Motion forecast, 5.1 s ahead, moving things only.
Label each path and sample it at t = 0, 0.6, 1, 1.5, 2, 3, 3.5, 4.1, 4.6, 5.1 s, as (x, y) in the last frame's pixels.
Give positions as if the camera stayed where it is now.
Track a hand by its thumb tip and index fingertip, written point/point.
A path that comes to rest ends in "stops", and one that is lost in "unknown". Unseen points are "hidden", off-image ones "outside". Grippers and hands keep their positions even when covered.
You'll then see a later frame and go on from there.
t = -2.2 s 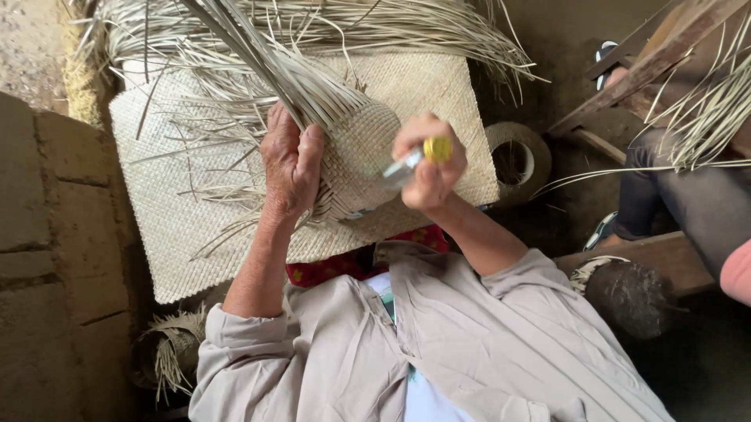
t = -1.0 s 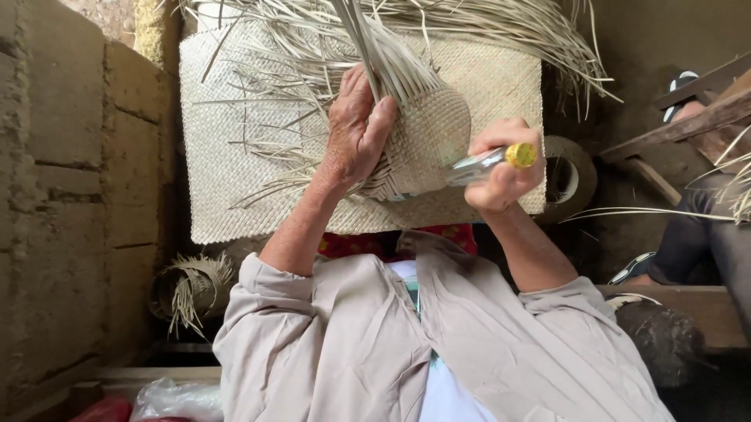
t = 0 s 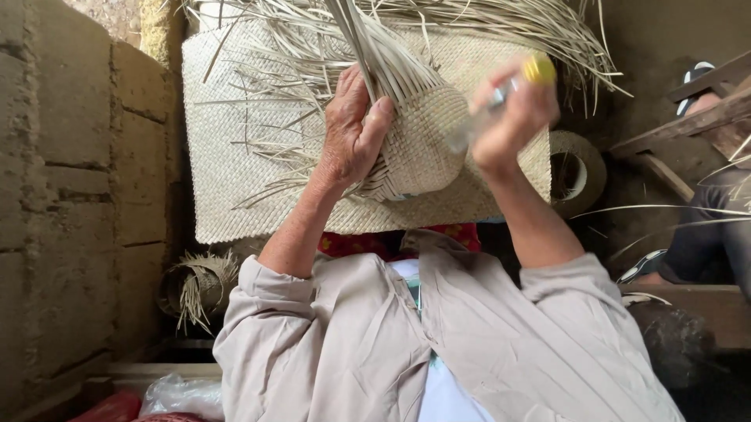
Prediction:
clear glass bottle with yellow cap: (488, 111) (483, 160) (442, 74) (426, 77) (414, 153) (411, 195) (423, 205) (412, 203) (418, 212) (426, 211)
right hand: (523, 79)/(494, 78) (508, 140)/(485, 134) (474, 53)/(450, 40) (443, 48)/(443, 51) (430, 136)/(424, 141) (420, 200)/(420, 172) (428, 209)/(431, 185) (420, 211)/(423, 181) (425, 218)/(426, 185) (434, 221)/(435, 189)

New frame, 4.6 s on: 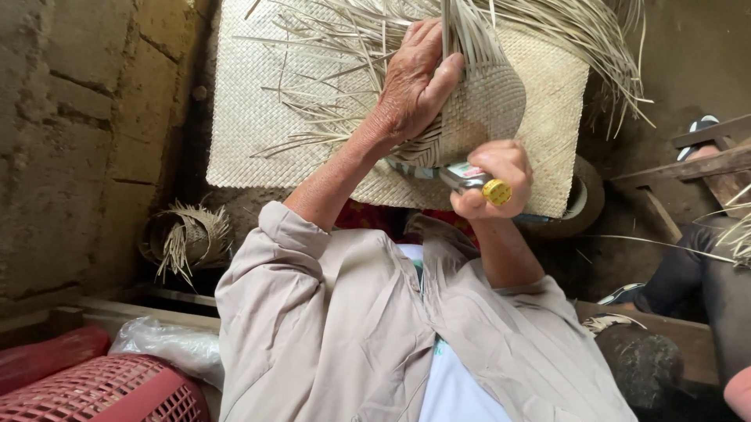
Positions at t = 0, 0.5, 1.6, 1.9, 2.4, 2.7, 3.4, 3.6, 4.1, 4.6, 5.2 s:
clear glass bottle with yellow cap: (469, 183) (477, 183) (495, 183) (504, 86) (488, 98) (482, 181) (469, 141) (498, 107) (503, 79) (484, 107) (478, 104)
left hand: (455, 57)/(468, 37) (456, 58)/(466, 45) (459, 55)/(465, 52) (456, 57)/(469, 43) (457, 57)/(470, 41) (456, 55)/(466, 42) (457, 54)/(467, 41) (456, 53)/(468, 40) (457, 54)/(469, 43) (457, 52)/(468, 41) (458, 55)/(465, 49)
right hand: (479, 188)/(481, 158) (486, 193)/(489, 164) (506, 193)/(504, 162) (531, 83)/(546, 62) (513, 92)/(495, 82) (492, 194)/(492, 161) (485, 148)/(477, 125) (528, 109)/(508, 91) (535, 69)/(515, 52) (508, 109)/(491, 91) (500, 109)/(483, 87)

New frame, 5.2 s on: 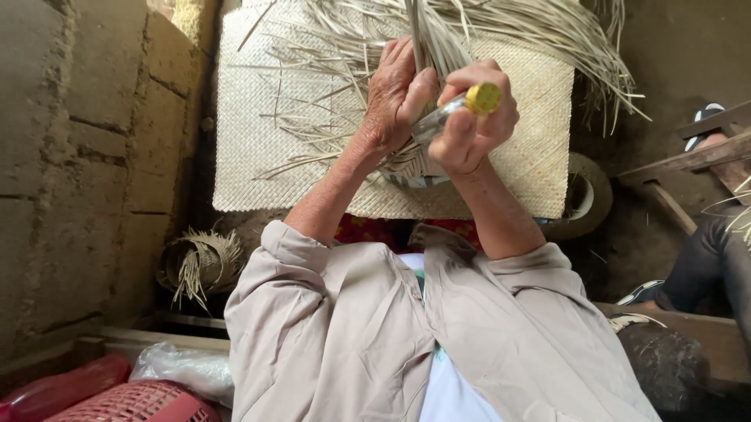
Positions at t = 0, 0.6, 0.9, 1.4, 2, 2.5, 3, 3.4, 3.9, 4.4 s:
clear glass bottle with yellow cap: (446, 115) (474, 80) (488, 164) (510, 155) (509, 153) (528, 131) (536, 93) (510, 45) (492, 51) (479, 59)
left hand: (426, 71)/(435, 64) (428, 71)/(442, 63) (429, 71)/(438, 63) (432, 70)/(442, 61) (433, 70)/(443, 62) (435, 65)/(443, 62) (436, 64)/(444, 63) (438, 63)/(442, 69) (433, 67)/(443, 61) (431, 66)/(445, 49)
right hand: (465, 118)/(451, 99) (503, 71)/(483, 65) (511, 164)/(495, 144) (535, 145)/(518, 134) (531, 143)/(513, 134) (555, 115)/(531, 110) (580, 59)/(548, 61) (560, 16)/(526, 14) (530, 27)/(506, 23) (500, 31)/(503, 29)

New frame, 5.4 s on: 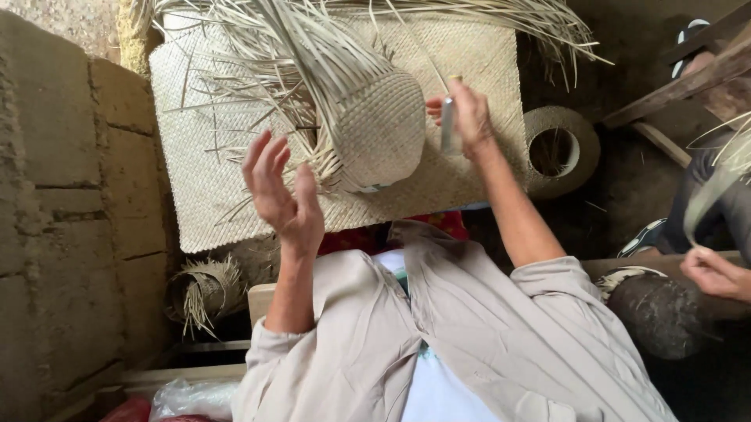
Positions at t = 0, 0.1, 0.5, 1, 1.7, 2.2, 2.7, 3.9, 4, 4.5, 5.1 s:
clear glass bottle with yellow cap: (449, 118) (438, 123) (447, 56) hidden hidden hidden hidden hidden hidden hidden hidden
partly woven straw basket on a wooden mold: (365, 127) (365, 127) (365, 127) (365, 127) (354, 135) (356, 134) (356, 136) (370, 128) (372, 125) (352, 69) (349, 80)
left hand: (300, 162)/(282, 139) (293, 177)/(271, 157) (278, 201)/(266, 187) (341, 152)/(310, 113) (353, 133)/(322, 98) (360, 110)/(345, 103) (386, 143)/(380, 142) (297, 159)/(310, 145) (297, 151)/(306, 152) (282, 74)/(285, 50) (302, 80)/(302, 75)
right hand: (451, 78)/(430, 96) (432, 84)/(426, 100) (440, 13)/(451, 38) (414, 72)/(410, 69) (357, 138)/(343, 112) (365, 133)/(347, 104) (370, 107)/(360, 103) (404, 136)/(339, 165) (399, 131)/(330, 164) (398, 71)/(314, 78) (400, 105)/(346, 96)

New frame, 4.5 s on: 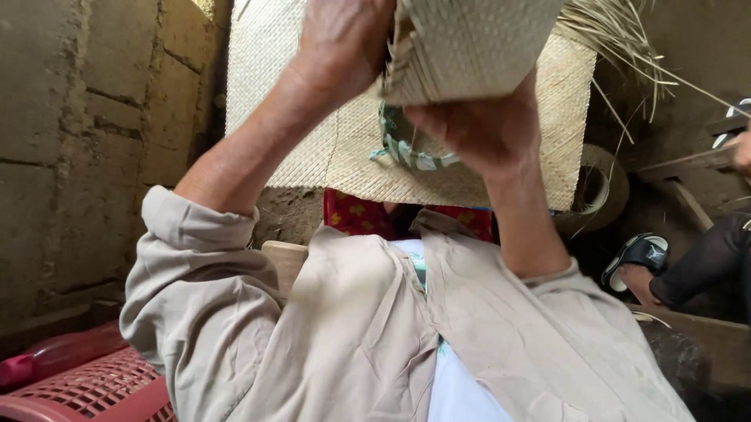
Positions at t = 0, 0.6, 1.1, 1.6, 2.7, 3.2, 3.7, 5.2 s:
partly woven straw basket on a wooden mold: (464, 35) (436, 55) (438, 92) (438, 111) (438, 109) (429, 111) (441, 111) (442, 108)
left hand: (386, 26)/(399, 2) (386, 45)/(387, 41) (403, 77)/(403, 69) (398, 97)/(409, 88) (406, 152)/(396, 122) (381, 150)/(382, 148) (281, 148)/(289, 154) (397, 142)/(385, 144)
right hand: (524, 40)/(431, 31) (487, 87)/(435, 67) (500, 102)/(491, 81) (516, 101)/(507, 66) (403, 162)/(415, 134) (391, 146)/(385, 135) (382, 143)/(389, 140) (409, 124)/(434, 88)

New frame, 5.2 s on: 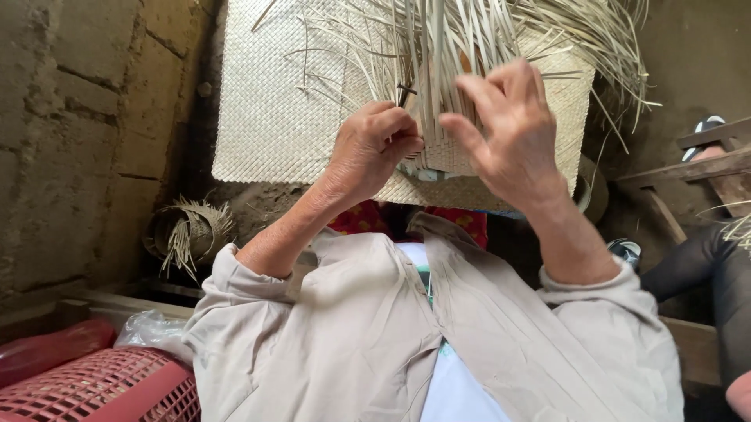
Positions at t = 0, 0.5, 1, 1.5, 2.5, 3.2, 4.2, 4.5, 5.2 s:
left hand: (419, 141)/(408, 142) (420, 134)/(418, 136) (416, 140)/(416, 137) (428, 144)/(422, 129) (434, 141)/(419, 129) (441, 140)/(418, 131) (455, 142)/(420, 137) (457, 139)/(418, 133) (472, 140)/(423, 133)
right hand: (442, 122)/(465, 87) (425, 135)/(451, 140) (418, 135)/(437, 131) (432, 160)/(430, 165) (441, 165)/(434, 156) (441, 172)/(436, 163) (448, 130)/(456, 120) (458, 142)/(460, 138) (456, 117)/(459, 111)

